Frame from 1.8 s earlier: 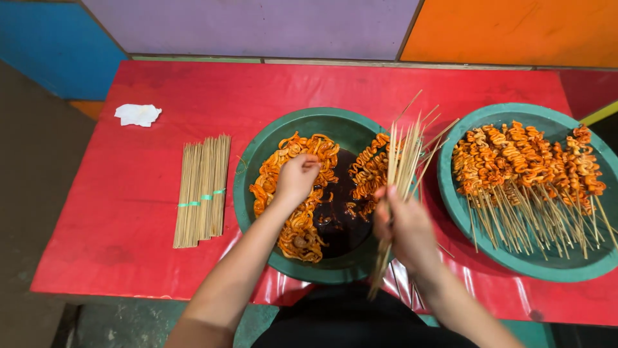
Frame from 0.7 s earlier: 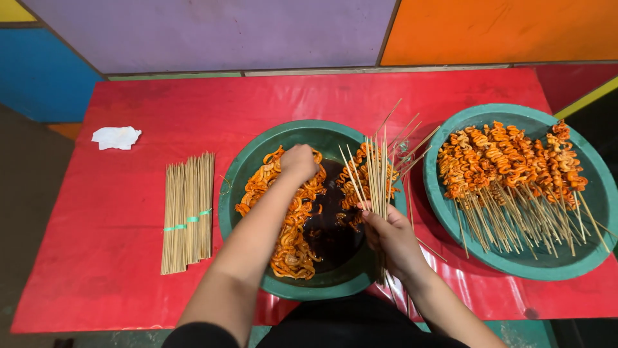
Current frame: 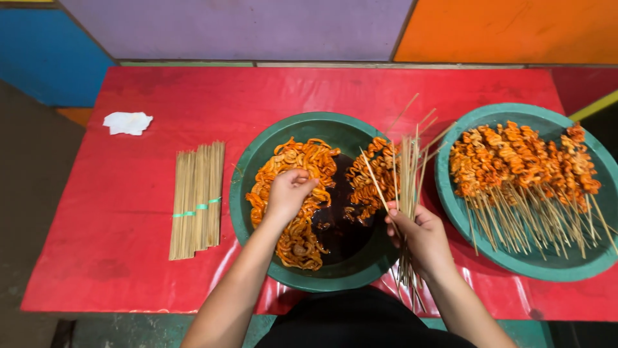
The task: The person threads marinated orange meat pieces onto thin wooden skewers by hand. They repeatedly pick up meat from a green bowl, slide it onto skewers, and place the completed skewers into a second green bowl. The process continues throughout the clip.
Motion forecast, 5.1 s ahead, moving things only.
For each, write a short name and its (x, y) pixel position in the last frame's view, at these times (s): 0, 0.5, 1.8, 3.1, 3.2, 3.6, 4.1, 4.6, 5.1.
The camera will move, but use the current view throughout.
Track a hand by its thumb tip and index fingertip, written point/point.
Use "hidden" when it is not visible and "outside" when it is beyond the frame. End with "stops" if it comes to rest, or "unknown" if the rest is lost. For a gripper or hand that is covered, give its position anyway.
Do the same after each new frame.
loose bunch of wooden skewers: (407, 213) (455, 222) (369, 207) (382, 218) (381, 219) (383, 222) (384, 228) (387, 225) (395, 220)
orange marinated meat strip: hidden (307, 181) (344, 200) (319, 210) (321, 208) (321, 200) (323, 193) (319, 191) (325, 193)
orange marinated meat strip: hidden hidden (342, 215) (340, 232) stops
left hand: (317, 181)/(312, 179) (319, 178)/(318, 181) (347, 205)/(346, 186) (316, 201)/(322, 197) (314, 205)/(324, 198) (325, 206)/(320, 198) (322, 196)/(325, 189) stops
right hand: (394, 211)/(388, 206) (438, 226)/(436, 220) (349, 211)/(348, 210) (368, 221)/(361, 220) (371, 220)/(360, 218) (370, 232)/(361, 223) (369, 237)/(364, 228) (372, 235)/(369, 226) (377, 230)/(374, 222)

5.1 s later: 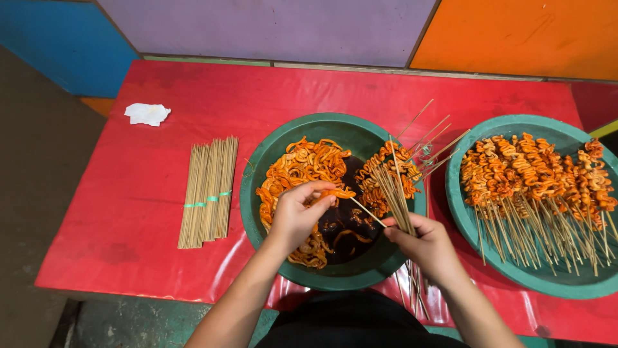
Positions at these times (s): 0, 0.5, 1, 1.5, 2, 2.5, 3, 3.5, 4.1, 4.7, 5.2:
loose bunch of wooden skewers: (406, 224) (407, 215) (405, 220) (405, 213) (413, 212) (396, 215) (412, 213) (413, 220) (405, 223) (409, 217) (414, 211)
single wooden skewer: (380, 222) (385, 221) (381, 219) (381, 210) (388, 217) (378, 218) (389, 210) (391, 218) (383, 218) (383, 211) (386, 215)
orange marinated meat strip: (337, 193) (346, 202) (344, 194) (350, 189) (353, 203) (365, 213) (386, 204) (386, 215) (379, 215) (379, 209) (385, 214)
orange marinated meat strip: (351, 234) (351, 234) (351, 234) (351, 234) (351, 234) (351, 234) (355, 223) (359, 214) (346, 187) (345, 193) (348, 209)
left hand: (332, 198)/(335, 186) (339, 199)/(347, 196) (331, 189)/(336, 181) (334, 202)/(337, 189) (337, 196)/(345, 194) (353, 207)/(359, 198) (361, 236)/(363, 235) (362, 203)/(364, 201) (344, 184)/(348, 176) (346, 197)/(346, 187) (343, 199)/(351, 194)
right hand: (388, 233)/(384, 225) (397, 229)/(389, 223) (390, 229)/(385, 221) (387, 223)/(382, 214) (403, 226)/(395, 219) (380, 224)/(376, 222) (396, 220)/(394, 218) (399, 231)/(397, 226) (391, 231)/(390, 225) (392, 226)/(390, 219) (403, 226)/(400, 224)

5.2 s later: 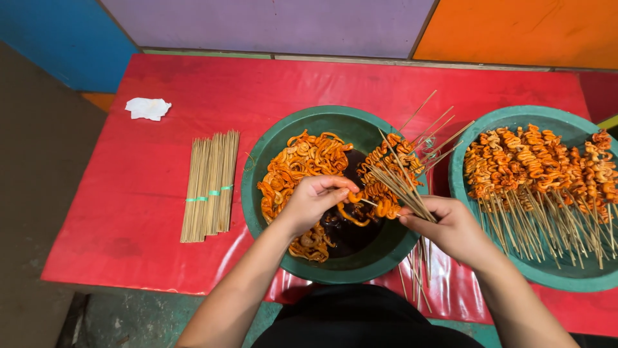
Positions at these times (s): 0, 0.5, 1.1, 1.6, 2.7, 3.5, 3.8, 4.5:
orange marinated meat strip: (351, 204) (345, 185) (360, 189) (360, 196) (363, 194) (359, 189) (356, 188) (356, 200)
left hand: (345, 194)/(353, 189) (338, 181)/(343, 172) (337, 190)/(340, 182) (344, 189)/(344, 182) (338, 185)/(343, 178) (335, 190)/(339, 177) (338, 197)/(341, 184) (338, 190)/(343, 184)
right hand: (406, 221)/(403, 219) (396, 217)/(394, 212) (400, 218)/(398, 214) (402, 221)/(400, 220) (405, 220)/(405, 219) (396, 219)/(393, 212) (394, 218)/(392, 210) (400, 223)/(397, 219)

